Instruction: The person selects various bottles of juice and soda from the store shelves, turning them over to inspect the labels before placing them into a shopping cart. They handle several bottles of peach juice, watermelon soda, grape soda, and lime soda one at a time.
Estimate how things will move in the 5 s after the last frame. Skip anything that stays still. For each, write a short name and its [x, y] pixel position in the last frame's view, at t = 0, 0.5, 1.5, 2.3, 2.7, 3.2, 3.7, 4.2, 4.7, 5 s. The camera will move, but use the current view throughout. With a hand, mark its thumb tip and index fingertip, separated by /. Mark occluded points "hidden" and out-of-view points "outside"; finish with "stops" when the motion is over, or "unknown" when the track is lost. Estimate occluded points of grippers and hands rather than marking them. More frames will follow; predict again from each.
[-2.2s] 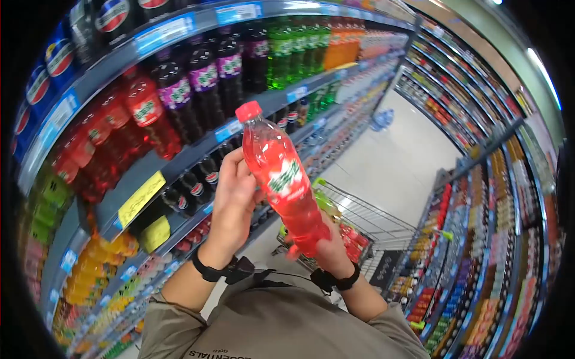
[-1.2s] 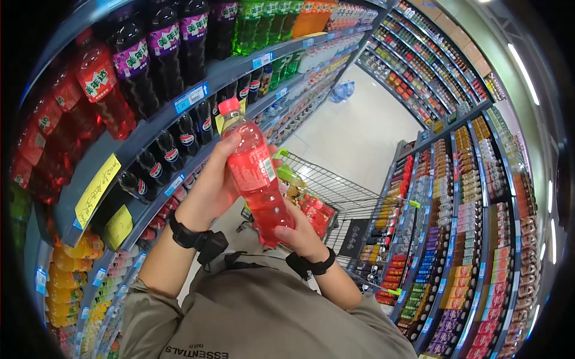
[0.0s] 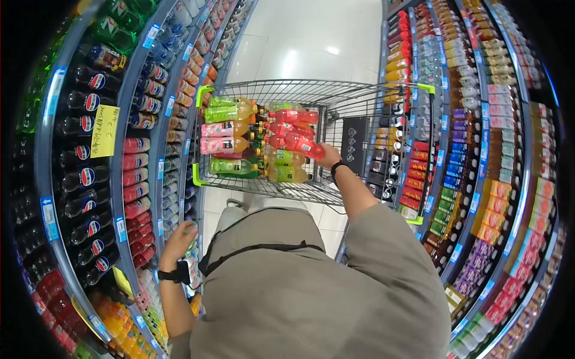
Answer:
red watermelon soda bottle: [299, 144] [289, 105] [290, 97] stops
red watermelon soda bottle: [42, 294] [42, 294] [42, 294] hidden [65, 294] [80, 303] [92, 306] [112, 260] [294, 132] [302, 141]
left hand: [195, 232]/[192, 223] [196, 248]/[195, 247] [119, 228]/[108, 220] unknown
right hand: [315, 163]/[316, 144] [308, 119]/[309, 105] [287, 100]/[287, 95] [239, 116]/[233, 108] [121, 324]/[65, 295] [106, 339]/[103, 319] [131, 351]/[127, 328] [150, 275]/[136, 240] [304, 151]/[312, 133] [319, 156]/[322, 143]

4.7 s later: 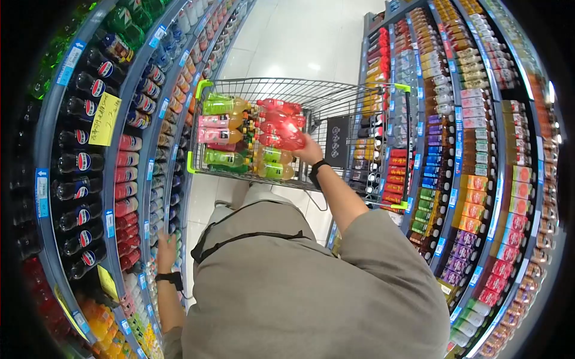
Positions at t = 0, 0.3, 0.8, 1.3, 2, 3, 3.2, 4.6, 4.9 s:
red watermelon soda bottle: [281, 136] [287, 146] [273, 115] [274, 115] hidden hidden hidden hidden hidden
purple grape soda bottle: hidden hidden hidden hidden hidden [76, 250] [88, 272] [98, 264] [100, 278]
left hand: [173, 237]/[162, 228] [195, 287]/[191, 285] [198, 282]/[199, 279] [199, 279]/[195, 276] unknown
right hand: [291, 152]/[298, 136] [303, 159]/[306, 148] [283, 116]/[284, 108] [275, 121]/[286, 104] [242, 124]/[241, 106] [128, 295]/[94, 260] [135, 323]/[126, 298] [146, 320]/[118, 272] [148, 326]/[130, 300]

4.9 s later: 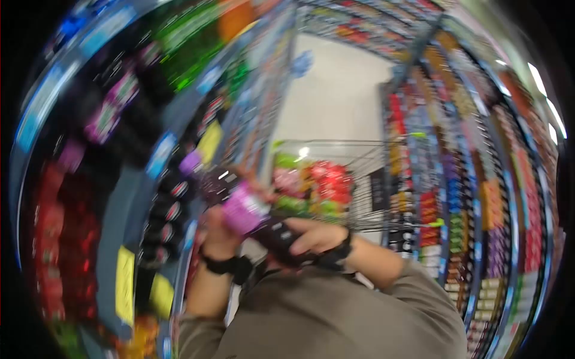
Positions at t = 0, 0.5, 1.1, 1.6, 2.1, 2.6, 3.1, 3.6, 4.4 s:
purple grape soda bottle: [246, 211] [267, 198] [357, 175] [332, 185] [323, 183] stops
purple grape soda bottle: [112, 127] [112, 127] [112, 127] [112, 127] [112, 127] [112, 127] [112, 127] [102, 125] [273, 162]
left hand: [211, 209]/[245, 170] [275, 189]/[264, 171] [248, 203]/[245, 201] [261, 294]/[260, 298] [290, 311]/[290, 313] [286, 292]/[277, 289] [177, 198]/[151, 192] [131, 125]/[94, 138] [254, 158]/[269, 133]
right hand: [294, 249]/[265, 242] [286, 234]/[278, 209] [360, 184]/[361, 186] [345, 191]/[348, 183] [335, 184]/[335, 176] [335, 183]/[337, 175] [341, 168]/[344, 153] [333, 167]/[336, 149] [324, 205]/[283, 211]

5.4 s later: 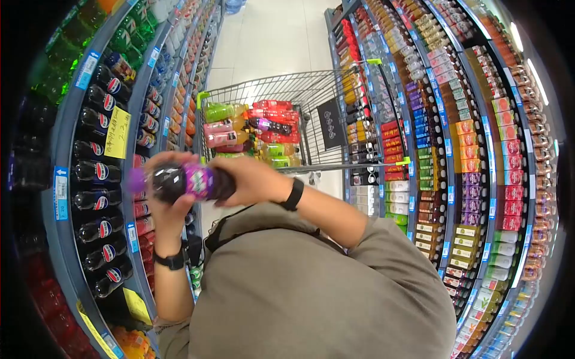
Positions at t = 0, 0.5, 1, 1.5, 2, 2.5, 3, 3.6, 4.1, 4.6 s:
purple grape soda bottle: [187, 181] [293, 128] [271, 129] stops
purple grape soda bottle: hidden hidden hidden hidden hidden hidden hidden [141, 111] [136, 135] [128, 156]
left hand: [195, 193]/[172, 153] [203, 272]/[200, 274] [227, 265]/[229, 268] [242, 274]/[241, 274] [238, 262]/[233, 263] [113, 257]/[106, 259] unknown
right hand: [224, 204]/[210, 168] [302, 147]/[310, 137] [282, 137]/[280, 129] [279, 135]/[278, 129] [267, 159]/[264, 152] [273, 127]/[270, 127] [272, 111]/[270, 108] [229, 142]/[206, 89] [217, 201]/[182, 168] [185, 215]/[171, 176]

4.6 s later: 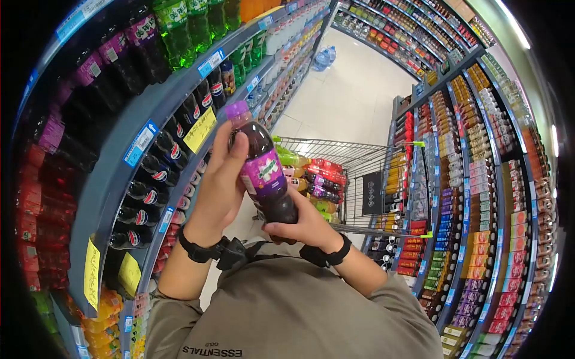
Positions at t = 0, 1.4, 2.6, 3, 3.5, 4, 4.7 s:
purple grape soda bottle: [263, 168] [336, 184] [327, 179] stops
purple grape soda bottle: [147, 39] [147, 39] [147, 39] [147, 39] [144, 38] [120, 46] [253, 167]
left hand: [242, 134]/[248, 120] [225, 284]/[224, 285] [250, 262]/[241, 256] [205, 171]/[184, 157] [166, 27]/[129, 30] [143, 27]/[121, 21] [267, 143]/[241, 101]
right hand: [270, 229]/[267, 196] [344, 196]/[350, 187] [351, 188]/[349, 192] [358, 165]/[357, 157] [371, 149]/[369, 140] [359, 157]/[359, 148] [318, 207]/[294, 152]

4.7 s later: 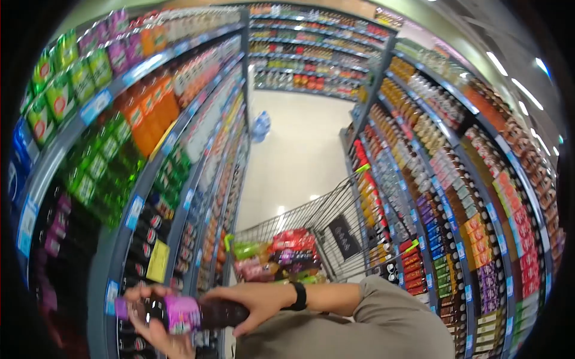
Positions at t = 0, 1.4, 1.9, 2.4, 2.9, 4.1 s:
purple grape soda bottle: [181, 313] [243, 256] [313, 239] [304, 251] [296, 247] hidden
left hand: [156, 325]/[138, 290] [195, 264]/[200, 255] [252, 289]/[246, 282] [254, 276]/[245, 270] [249, 310]/[245, 315] [103, 187]/[88, 195]
right hand: [238, 332]/[205, 294] [254, 269]/[250, 270] [323, 254]/[324, 240] [318, 256]/[316, 248] [305, 244]/[310, 241] [306, 192]/[307, 199]

